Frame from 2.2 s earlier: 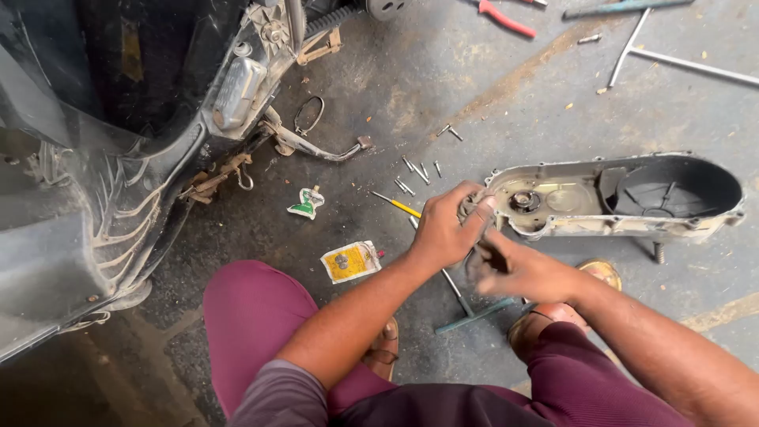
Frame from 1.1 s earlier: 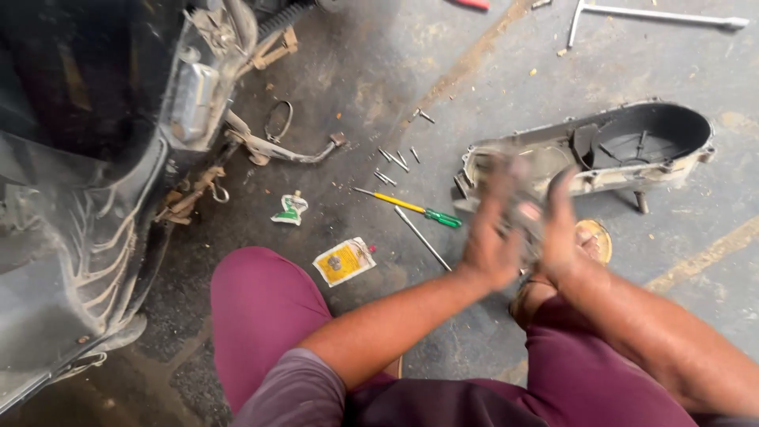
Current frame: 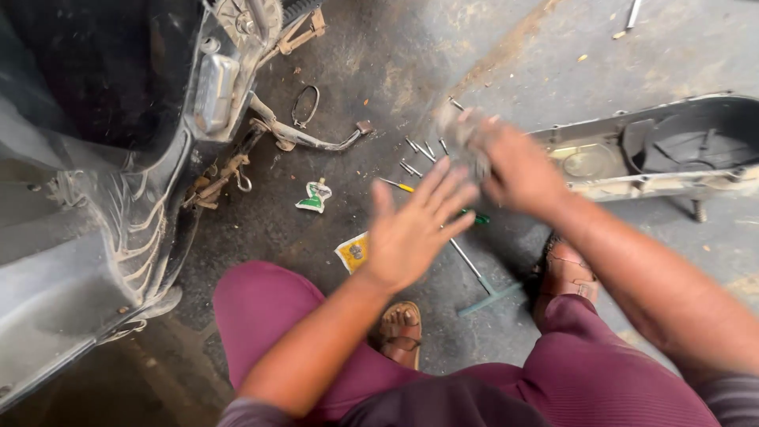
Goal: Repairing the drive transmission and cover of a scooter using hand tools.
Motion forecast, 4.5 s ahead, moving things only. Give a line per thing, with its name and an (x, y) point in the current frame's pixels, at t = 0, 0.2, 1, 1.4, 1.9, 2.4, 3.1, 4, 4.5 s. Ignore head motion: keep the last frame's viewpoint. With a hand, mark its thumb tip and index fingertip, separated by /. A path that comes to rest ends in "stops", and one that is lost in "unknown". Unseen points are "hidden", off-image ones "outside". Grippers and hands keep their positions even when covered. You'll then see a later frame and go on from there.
grey cloth rag: (465, 145) (487, 81) (317, 56) (269, 87) (284, 108) (279, 121) (287, 110) (328, 112) (263, 197)
left hand: (375, 183)/(448, 162) (333, 190)/(257, 117) (261, 154)/(292, 136) (296, 165)/(286, 110) (295, 169)/(300, 130) (276, 125)/(299, 128) (259, 134)/(288, 138) (335, 109)/(281, 49) (268, 184)/(264, 168)
right hand: (488, 173)/(471, 137) (487, 105)/(490, 61) (342, 66)/(313, 33) (299, 85)/(266, 41) (303, 88)/(311, 99) (275, 76)/(273, 83) (289, 63)/(293, 83) (322, 69)/(311, 89) (297, 248)/(288, 215)

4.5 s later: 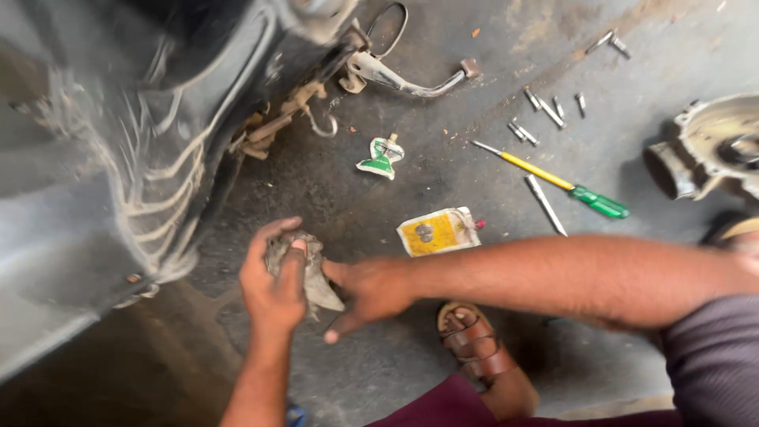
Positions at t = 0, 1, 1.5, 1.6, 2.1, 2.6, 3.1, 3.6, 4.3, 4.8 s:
grey cloth rag: (302, 270) (679, 149) (656, 216) (637, 212) (682, 146) (640, 179) (591, 241) (526, 322) stops
metal transmission cover with kick lever: (717, 148) (717, 148) (717, 148) (717, 148) (717, 148) (717, 148) (717, 148) (717, 148) outside (503, 98)
left hand: (301, 245)/(296, 225) (682, 202)/(669, 145) (707, 187)/outside (672, 167)/(720, 103) (725, 143)/(737, 48) (718, 166)/(690, 117) (594, 209)/(595, 180) (619, 281)/(576, 233) (509, 141)/(532, 120) (371, 142)/(375, 112)
right hand: (335, 329)/(313, 274) (661, 100)/(651, 71) (689, 176)/(638, 163) (677, 218)/(638, 154) (701, 142)/(675, 104) (724, 148)/(636, 163) (692, 261)/(634, 232) outside outside outside

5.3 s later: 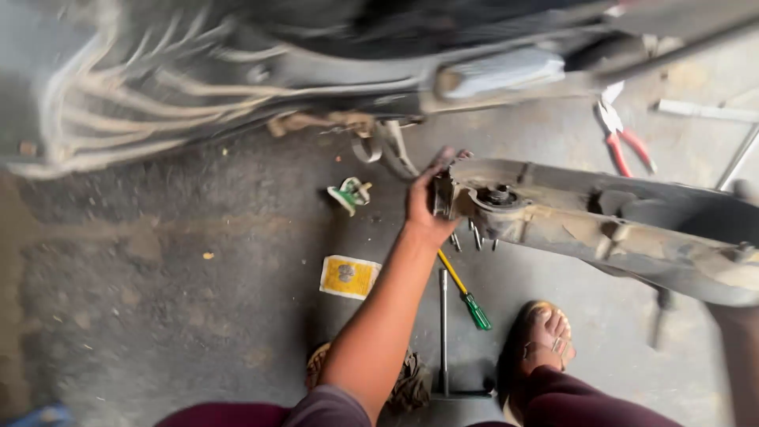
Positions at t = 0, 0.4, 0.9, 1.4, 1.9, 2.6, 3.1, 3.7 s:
metal transmission cover with kick lever: (605, 225) (577, 151) (587, 77) (577, 76) (548, 69) (552, 78) (556, 80) (540, 88)
left hand: (441, 165)/(455, 152) (453, 164)/(450, 144) (479, 88)/(447, 77) (497, 60)/(466, 47) (467, 41)/(415, 47) (515, 46)/(458, 43) (534, 53)/(475, 50) (497, 51)/(440, 53)
right hand: (756, 271)/(712, 206) (679, 134)/(634, 125) (697, 61)/(637, 57) (673, 67)/(628, 58) (658, 71)/(618, 60) (639, 70)/(614, 62) (627, 76)/(608, 68) (645, 90)/(620, 77)

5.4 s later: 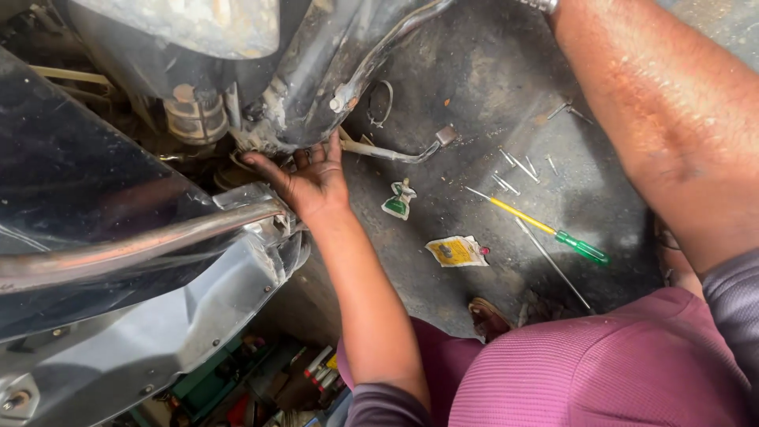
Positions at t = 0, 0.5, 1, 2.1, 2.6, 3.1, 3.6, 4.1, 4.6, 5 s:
metal transmission cover with kick lever: (326, 65) (319, 58) (308, 65) (238, 131) stops
long steel bolt: (524, 168) (524, 168) (524, 168) (524, 168) (524, 168) (524, 168) (436, 188) (214, 178) stops
left hand: (248, 161)/(266, 140) (243, 177)/(262, 152) (220, 200)/(246, 172) (393, 197)/(383, 179) (433, 184)/(422, 181) (425, 180)/(419, 175) (365, 178)/(371, 164) (234, 203)/(231, 168) (229, 192)/(236, 160) (270, 219)/(282, 199)

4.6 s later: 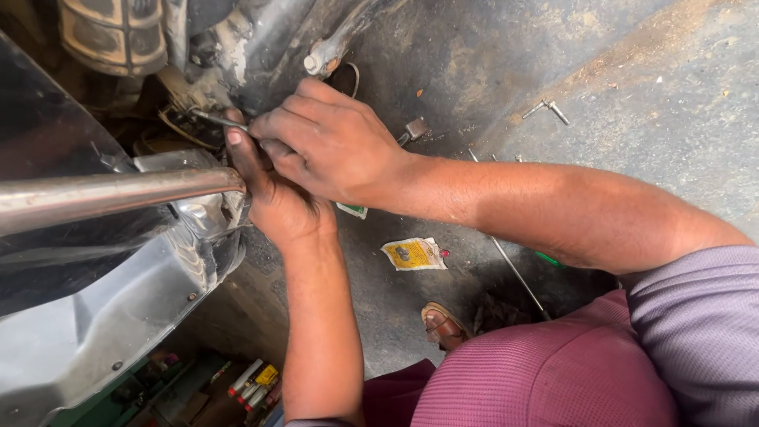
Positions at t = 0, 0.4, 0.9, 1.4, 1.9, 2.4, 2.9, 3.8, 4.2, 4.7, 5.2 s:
long steel bolt: (219, 120) (214, 125) (203, 108) hidden hidden hidden hidden hidden hidden hidden hidden
left hand: (234, 139)/(240, 105) (272, 186)/(288, 165) (291, 196)/(303, 181) (306, 199)/(312, 182) (369, 192)/(372, 179) (500, 186)/(486, 194) (387, 172)/(401, 174) (245, 131)/(266, 131) (268, 97)/(278, 83) (255, 145)/(256, 114) (254, 163)/(258, 120)
right hand: (276, 152)/(260, 128) (239, 155)/(236, 131) (219, 129)/(226, 104) (214, 126)/(226, 91) (244, 137)/(225, 91) unknown

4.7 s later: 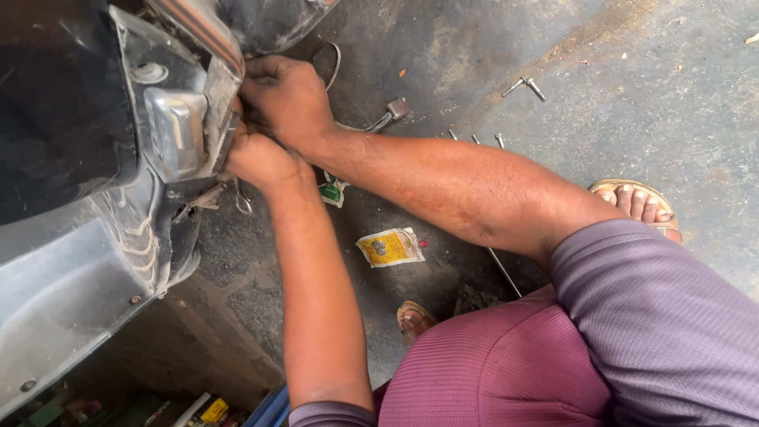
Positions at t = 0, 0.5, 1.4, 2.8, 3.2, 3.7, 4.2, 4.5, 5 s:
short steel bolt: (535, 89) (535, 89) (535, 89) (535, 89) (535, 89) (504, 119) (479, 144) hidden hidden
short steel bolt: (512, 87) (512, 87) (512, 87) (512, 87) (512, 87) (494, 102) (479, 115) hidden hidden
short steel bolt: (453, 133) (453, 133) (453, 133) (453, 133) (453, 133) (453, 133) (453, 133) (440, 149) (467, 159)
left hand: (221, 105)/(223, 75) (221, 117)/(227, 78) (205, 129)/(217, 80) (262, 190)/(252, 180) (270, 189)/(260, 178) (415, 170)/(400, 176) (424, 151)/(416, 154) (432, 152)/(421, 154) (455, 142)/(465, 145)
right hand: (240, 83)/(242, 76) (243, 75)/(240, 78) (236, 91)/(235, 86) (235, 72)/(224, 82) (231, 73)/(224, 85) (477, 112)/(471, 87) (476, 131)/(477, 127) (467, 153)/(484, 137) (472, 124)/(470, 129)

